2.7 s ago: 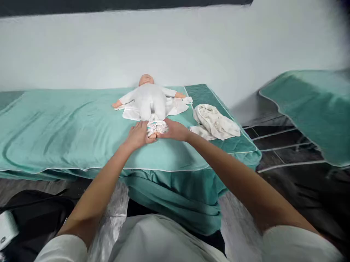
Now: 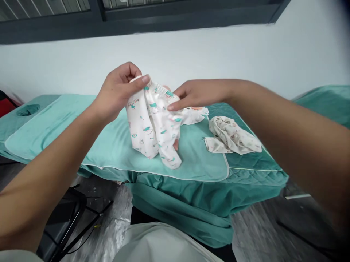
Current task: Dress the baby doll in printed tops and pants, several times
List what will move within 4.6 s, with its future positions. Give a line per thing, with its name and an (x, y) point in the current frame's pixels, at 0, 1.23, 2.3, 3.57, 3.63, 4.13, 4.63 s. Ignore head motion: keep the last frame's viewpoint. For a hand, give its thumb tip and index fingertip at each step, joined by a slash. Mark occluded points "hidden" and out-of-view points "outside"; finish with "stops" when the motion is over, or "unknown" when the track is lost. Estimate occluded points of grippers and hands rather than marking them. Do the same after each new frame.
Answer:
baby doll: (176, 143) (167, 113) (118, 106) stops
white baby pants with teal print: (154, 120) (148, 134) (148, 134) (180, 111) (180, 111) (147, 130) (39, 192)
white baby top with teal print: (191, 116) (191, 116) (191, 116) (198, 124) (194, 125) (149, 146) (55, 191)
left hand: (150, 77)/(139, 86) (172, 119)/(169, 115) (112, 108)/(114, 112) (172, 105)/(173, 100) (172, 102)/(173, 94) (142, 138)/(138, 126) (39, 195)/(20, 199)

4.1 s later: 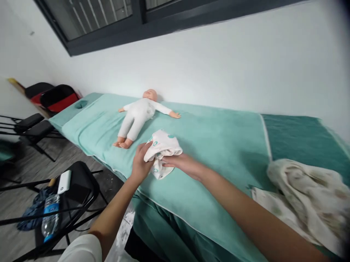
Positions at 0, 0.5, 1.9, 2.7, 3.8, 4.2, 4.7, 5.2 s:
white baby pants with teal print: (162, 148) (72, 170) hidden hidden hidden hidden hidden hidden
white baby top with teal print: (161, 166) (78, 176) hidden hidden hidden hidden hidden hidden
cream printed baby top: (298, 196) (298, 196) (282, 174) (221, 146) (218, 149) (234, 153) (226, 155) (220, 151)
cream printed baby pants: (329, 204) hidden outside (271, 147) (272, 143) (295, 137) (273, 144) (309, 152)
left hand: (153, 157)/(152, 143) (67, 175)/(57, 173) (247, 160)/(247, 151) (204, 130)/(207, 130) (195, 127)/(204, 128) (234, 156)/(230, 150) (222, 145)/(221, 143) (199, 131)/(203, 130)
right hand: (161, 158)/(157, 152) (167, 157)/(166, 157) (275, 177)/(280, 166) (224, 144)/(225, 143) (240, 145)/(246, 132) (314, 136)/(264, 124) (232, 146)/(240, 135) (294, 157)/(328, 149)

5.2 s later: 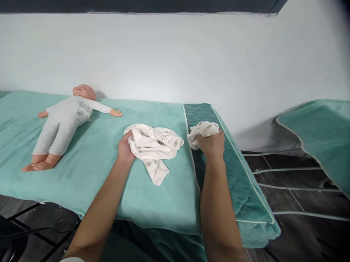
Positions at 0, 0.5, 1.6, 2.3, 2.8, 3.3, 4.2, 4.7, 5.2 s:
cream printed baby top: (153, 146) (153, 146) (148, 148) (147, 120) (141, 140) (141, 145) (145, 137) stops
cream printed baby pants: (202, 132) (213, 140) (216, 146) stops
left hand: (133, 130)/(137, 128) (135, 131)/(138, 129) (141, 126)/(141, 123) (87, 107)/(97, 99) (118, 118)/(119, 115) (134, 128)/(132, 121) (145, 134)/(142, 127) (163, 149)/(164, 140) (163, 127)/(165, 124)
right hand: (198, 137)/(211, 127) (196, 134)/(209, 129) (161, 130)/(160, 121) (185, 106)/(173, 102) (164, 118)/(161, 112) (145, 132)/(147, 124) (147, 127)/(148, 123) (187, 126)/(189, 123) (200, 126)/(199, 123)

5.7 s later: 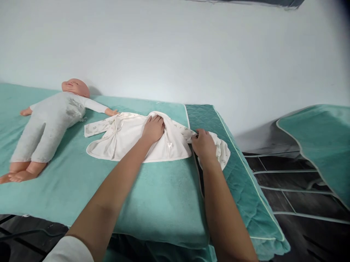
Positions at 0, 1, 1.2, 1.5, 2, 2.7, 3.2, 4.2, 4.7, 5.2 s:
cream printed baby top: (141, 137) (142, 136) (141, 135) (141, 135) (145, 137) (144, 137) (143, 138) (139, 141) (145, 139) (148, 140)
left hand: (163, 124)/(165, 121) (166, 129)/(168, 125) (167, 129)/(169, 126) (167, 129)/(169, 126) (170, 140)/(173, 135) (173, 133)/(173, 126) (172, 137)/(171, 138) (105, 140)/(104, 133) (106, 145)/(108, 143) (116, 145)/(120, 141)
right hand: (194, 136)/(193, 131) (207, 127)/(206, 126) (195, 129)/(196, 127) (183, 140)/(187, 134) (182, 137)/(182, 131) (181, 128)/(181, 127) (180, 125)/(181, 121) (151, 138)/(151, 127) (120, 122)/(123, 117) (136, 121)/(137, 118)

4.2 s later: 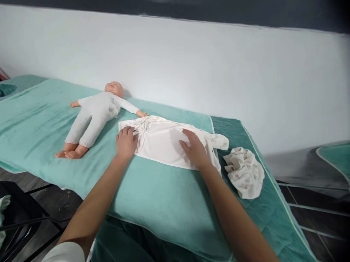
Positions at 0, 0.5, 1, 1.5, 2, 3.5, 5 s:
cream printed baby top: (167, 142) (175, 142) (176, 144) (178, 143) (178, 142) (179, 143) (168, 141)
left hand: (136, 136)/(136, 130) (139, 140)/(140, 139) (147, 142)/(150, 139) (130, 128)/(129, 122) (141, 120)/(144, 116) (161, 156)/(160, 159) (138, 156)/(144, 151)
right hand: (180, 141)/(180, 131) (149, 122)/(151, 118) (164, 123)/(164, 120) (161, 128)/(155, 118) (156, 120)/(155, 122) (167, 122)/(165, 121) (182, 166)/(181, 162)

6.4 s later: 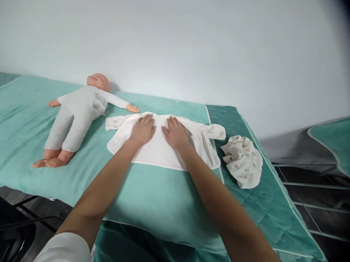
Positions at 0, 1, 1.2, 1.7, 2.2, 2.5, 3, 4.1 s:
baby doll: (79, 107) (86, 109) (86, 107) (142, 123) (171, 132) (170, 134) (174, 132) (176, 132)
cream printed baby top: (162, 143) (162, 143) (162, 143) (162, 143) (162, 143) (148, 145) stops
left hand: (155, 127)/(155, 121) (69, 114)/(76, 117) (72, 110)/(83, 116) (129, 123)/(136, 122) unknown
right hand: (164, 127)/(168, 119) (98, 89)/(109, 89) (95, 87)/(103, 89) (150, 91)/(160, 88) (175, 101)/(180, 97) (145, 110)/(147, 104) (134, 114)/(138, 110) (139, 119)/(142, 117)

